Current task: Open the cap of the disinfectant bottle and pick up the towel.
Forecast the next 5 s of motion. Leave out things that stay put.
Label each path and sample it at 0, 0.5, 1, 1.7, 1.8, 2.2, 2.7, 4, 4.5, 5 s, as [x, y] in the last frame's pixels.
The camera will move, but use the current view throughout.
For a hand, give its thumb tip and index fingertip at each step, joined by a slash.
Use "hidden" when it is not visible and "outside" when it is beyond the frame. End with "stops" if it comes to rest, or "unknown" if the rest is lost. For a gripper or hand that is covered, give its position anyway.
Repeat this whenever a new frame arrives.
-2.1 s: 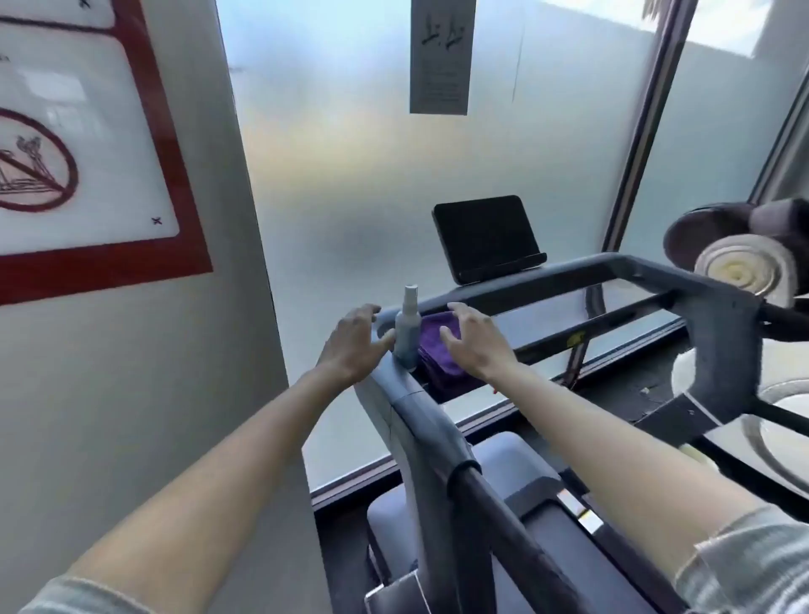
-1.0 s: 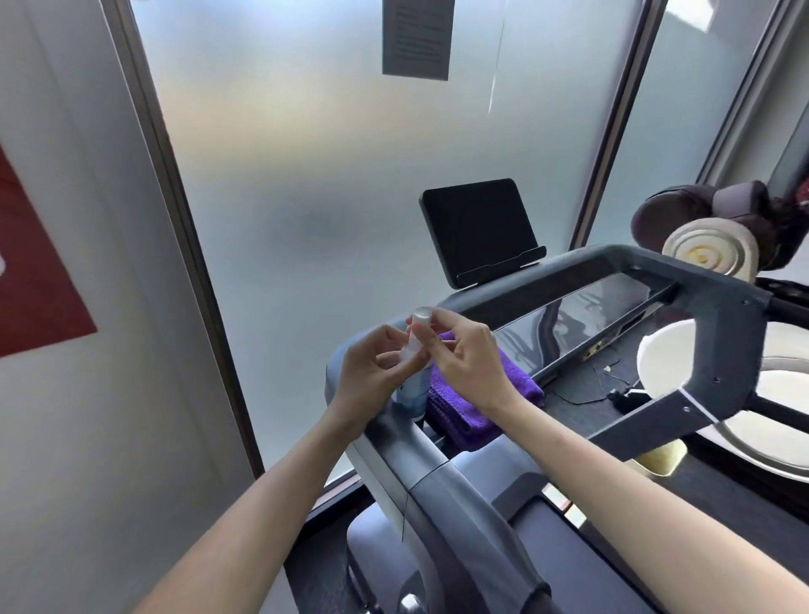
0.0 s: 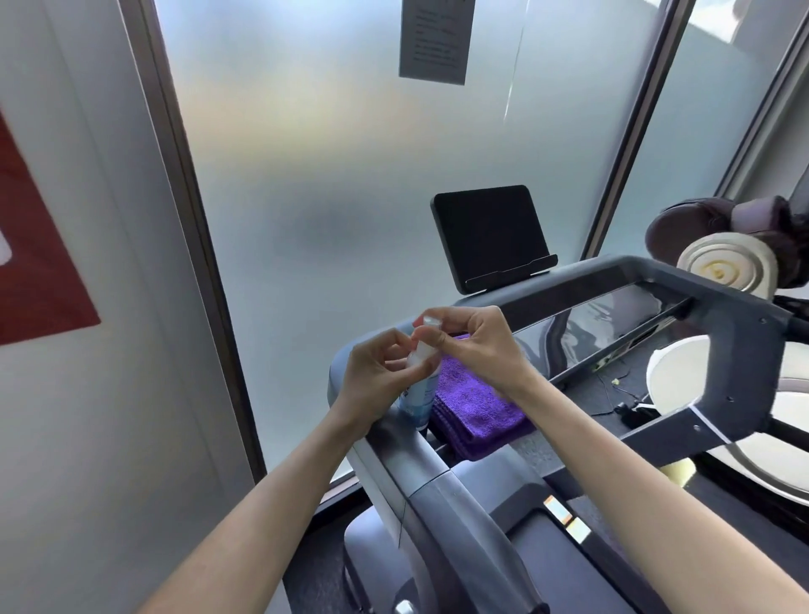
small spray bottle with blue label: [421, 382] [424, 381] [429, 383] [424, 383] [424, 383] [392, 345] [381, 348] [458, 315] [478, 313] [546, 348]
clear plastic bottle cap: [431, 327] [438, 324] [444, 319] [451, 292] [445, 299] [428, 343] [408, 390] hidden hidden [408, 400]
left hand: [432, 361]/[415, 362] [436, 349]/[435, 337] [439, 330]/[448, 332] [435, 355]/[430, 355] [431, 356]/[432, 355] [392, 305]/[404, 299] [380, 309]/[395, 303] [471, 360]/[449, 299] [504, 363]/[460, 329] [482, 352]/[485, 316]
right hand: [416, 330]/[413, 326] [427, 331]/[419, 315] [435, 317]/[425, 320] [443, 294]/[428, 277] [437, 305]/[424, 281] [405, 368]/[403, 357] [403, 399]/[397, 384] [449, 318]/[483, 234] [457, 319]/[498, 230] [523, 332]/[553, 266]

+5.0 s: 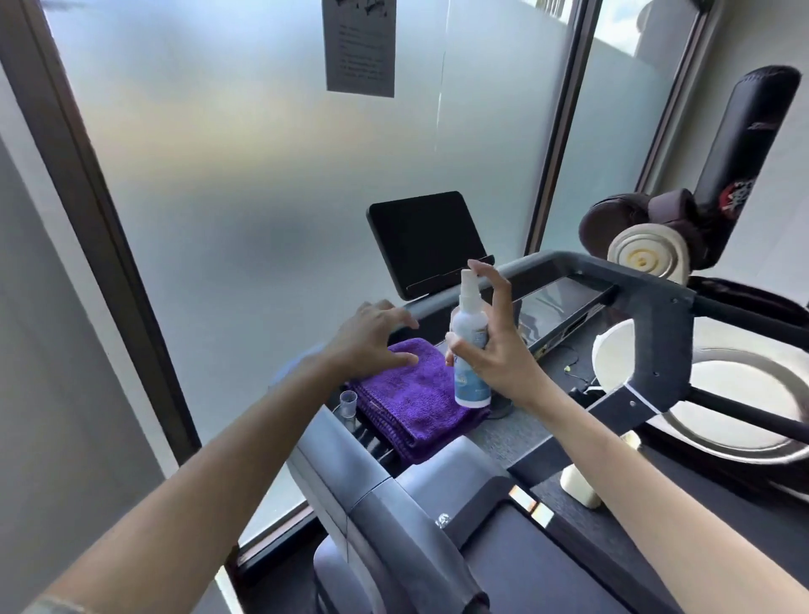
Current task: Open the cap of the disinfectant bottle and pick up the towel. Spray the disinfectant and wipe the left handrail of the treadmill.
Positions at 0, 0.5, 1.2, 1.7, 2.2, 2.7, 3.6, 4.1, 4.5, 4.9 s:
small spray bottle with blue label: [470, 347] [488, 364] [518, 356] [511, 365] [577, 455] outside outside outside outside outside
purple towel: [417, 398] [416, 404] [403, 343] [406, 304] [391, 511] hidden hidden hidden hidden hidden
left hand: [417, 357]/[418, 321] [421, 393]/[456, 363] [403, 333]/[403, 298] [391, 290]/[372, 285] [373, 384]/[339, 374] outside outside outside outside outside
right hand: [450, 333]/[469, 268] [464, 352]/[479, 285] [496, 344]/[515, 274] [481, 349]/[506, 286] [526, 428]/[550, 327] outside/[760, 518] outside outside outside outside

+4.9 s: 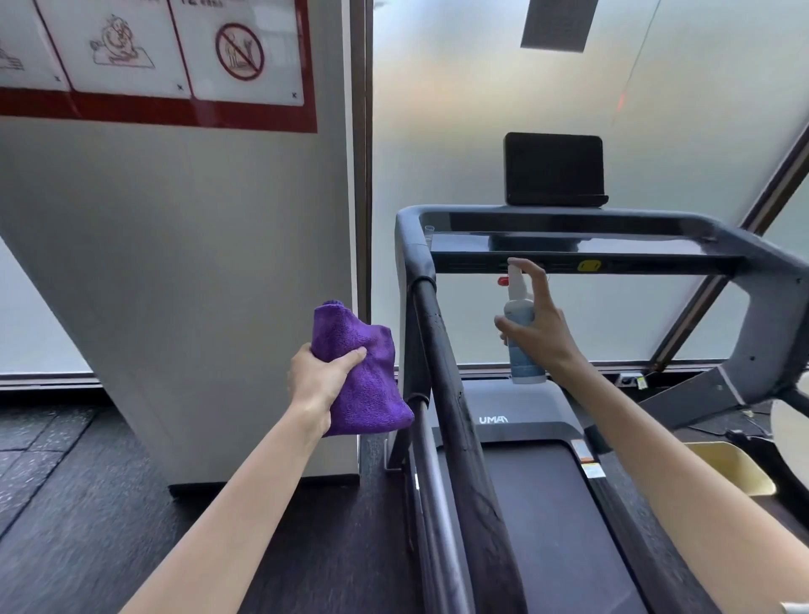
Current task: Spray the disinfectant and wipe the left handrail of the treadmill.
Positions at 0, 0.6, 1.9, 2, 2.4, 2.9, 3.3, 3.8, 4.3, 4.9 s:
small spray bottle with blue label: [522, 329] [501, 320] [579, 451] [587, 468] [621, 486] outside outside [596, 540] [584, 459] [562, 436]
purple towel: [359, 373] [360, 365] [361, 404] [362, 414] [355, 435] [372, 466] [372, 465] [379, 424] [405, 322] [430, 312]
left hand: [369, 348]/[344, 343] [371, 341]/[346, 333] [373, 380]/[347, 371] [372, 390]/[346, 381] [370, 409]/[341, 399] [384, 438]/[355, 429] [386, 435]/[356, 426] [385, 397]/[369, 387] [430, 298]/[416, 295] [449, 288]/[429, 276]
right hand: [495, 320]/[508, 262] [479, 312]/[475, 269] [543, 429]/[540, 364] [548, 440]/[547, 378] [578, 454]/[591, 392] [597, 595]/[613, 541] [606, 583]/[640, 529] [546, 491]/[575, 432] [546, 429]/[570, 373] [529, 412]/[548, 358]

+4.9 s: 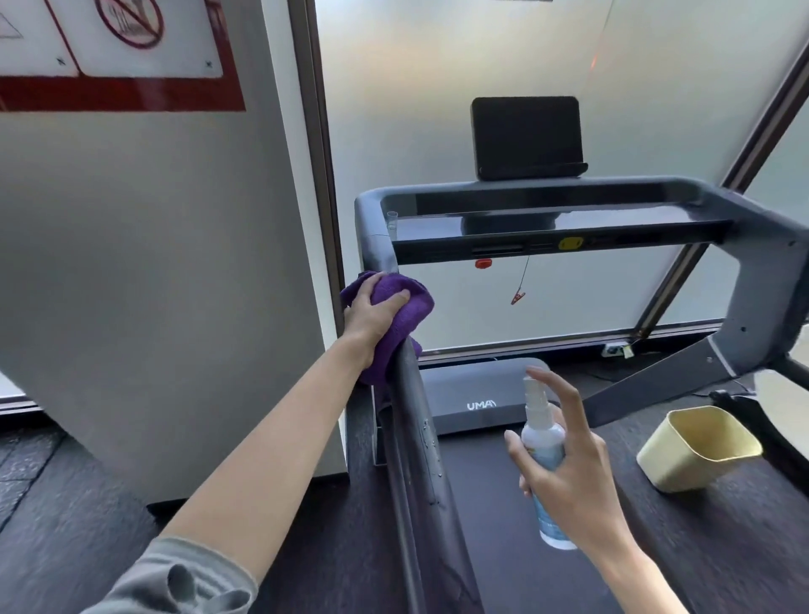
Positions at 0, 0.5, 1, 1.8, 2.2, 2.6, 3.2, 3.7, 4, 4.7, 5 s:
small spray bottle with blue label: [547, 468] [503, 416] [518, 410] [524, 431] [521, 425] [548, 461] [562, 484] [557, 505] [609, 603] outside outside
purple towel: [392, 317] [399, 349] [401, 349] [393, 315] [412, 416] [405, 366] [412, 393] [427, 462] outside outside outside
left hand: [410, 287]/[388, 274] [422, 321]/[401, 299] [423, 339]/[409, 307] [418, 304]/[402, 280] [461, 402]/[440, 377] [441, 363]/[418, 339] [450, 392]/[424, 363] [468, 447]/[447, 425] [515, 600]/[484, 548] outside [515, 597]/[457, 541]
right hand: [508, 436]/[527, 375] [469, 388]/[485, 330] [489, 383]/[509, 328] [490, 401]/[508, 345] [479, 395]/[508, 333] [505, 425]/[532, 362] [515, 447]/[548, 381] [509, 470]/[540, 405] [549, 547]/[582, 479] outside outside

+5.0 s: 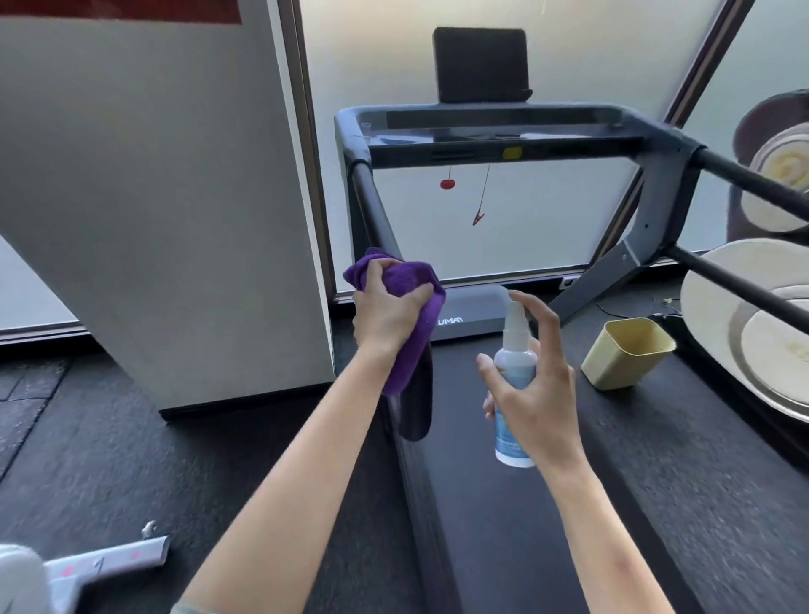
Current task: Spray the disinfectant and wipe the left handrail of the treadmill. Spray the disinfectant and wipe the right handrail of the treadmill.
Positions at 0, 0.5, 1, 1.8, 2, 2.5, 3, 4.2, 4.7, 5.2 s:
small spray bottle with blue label: [514, 389] [524, 467] [519, 449] [523, 434] [523, 423] [518, 431] [518, 423] [344, 345] [341, 313] [335, 282]
purple towel: [402, 309] [387, 362] [324, 408] [411, 387] [404, 336] [407, 343] [404, 349] [288, 291] [307, 259] [306, 235]
left hand: [431, 278]/[403, 265] [389, 322]/[391, 314] [292, 362]/[295, 340] [452, 383]/[387, 346] [454, 324]/[392, 290] [459, 334]/[388, 306] [450, 344]/[389, 320] [298, 271]/[302, 265] [316, 246]/[326, 242] [319, 222]/[330, 223]
right hand: [485, 357]/[512, 298] [491, 448]/[516, 394] [494, 433]/[512, 381] [491, 416]/[515, 365] [492, 402]/[517, 354] [487, 411]/[509, 364] [488, 403]/[512, 356] [348, 335]/[359, 292] [348, 307]/[365, 275] [340, 281]/[363, 255]

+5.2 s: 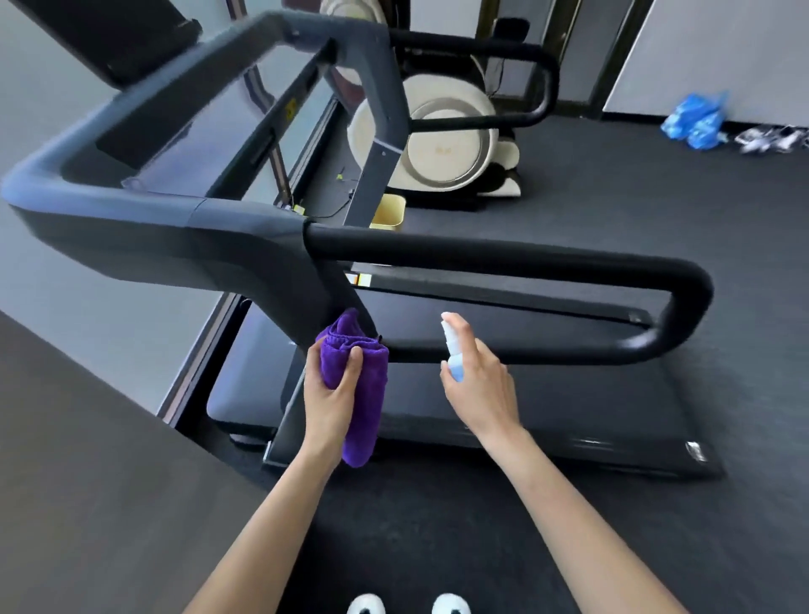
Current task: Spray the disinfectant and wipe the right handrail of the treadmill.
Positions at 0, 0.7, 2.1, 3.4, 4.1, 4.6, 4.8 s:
small spray bottle with blue label: [458, 367] [473, 362] [640, 399] [601, 423] [594, 403] [606, 403] [641, 414]
purple towel: [355, 382] [356, 376] [440, 385] [427, 346] [452, 345] [428, 346] [484, 346]
left hand: [359, 346]/[351, 336] [360, 341]/[352, 328] [445, 353]/[438, 343] [483, 344]/[456, 332] [495, 333]/[469, 333] [463, 328]/[437, 329] [515, 329]/[498, 335]
right hand: [447, 364]/[448, 312] [468, 361]/[466, 310] [623, 396]/[649, 346] [583, 415]/[600, 366] [574, 394]/[594, 344] [588, 394]/[607, 348] [620, 403]/[647, 356]

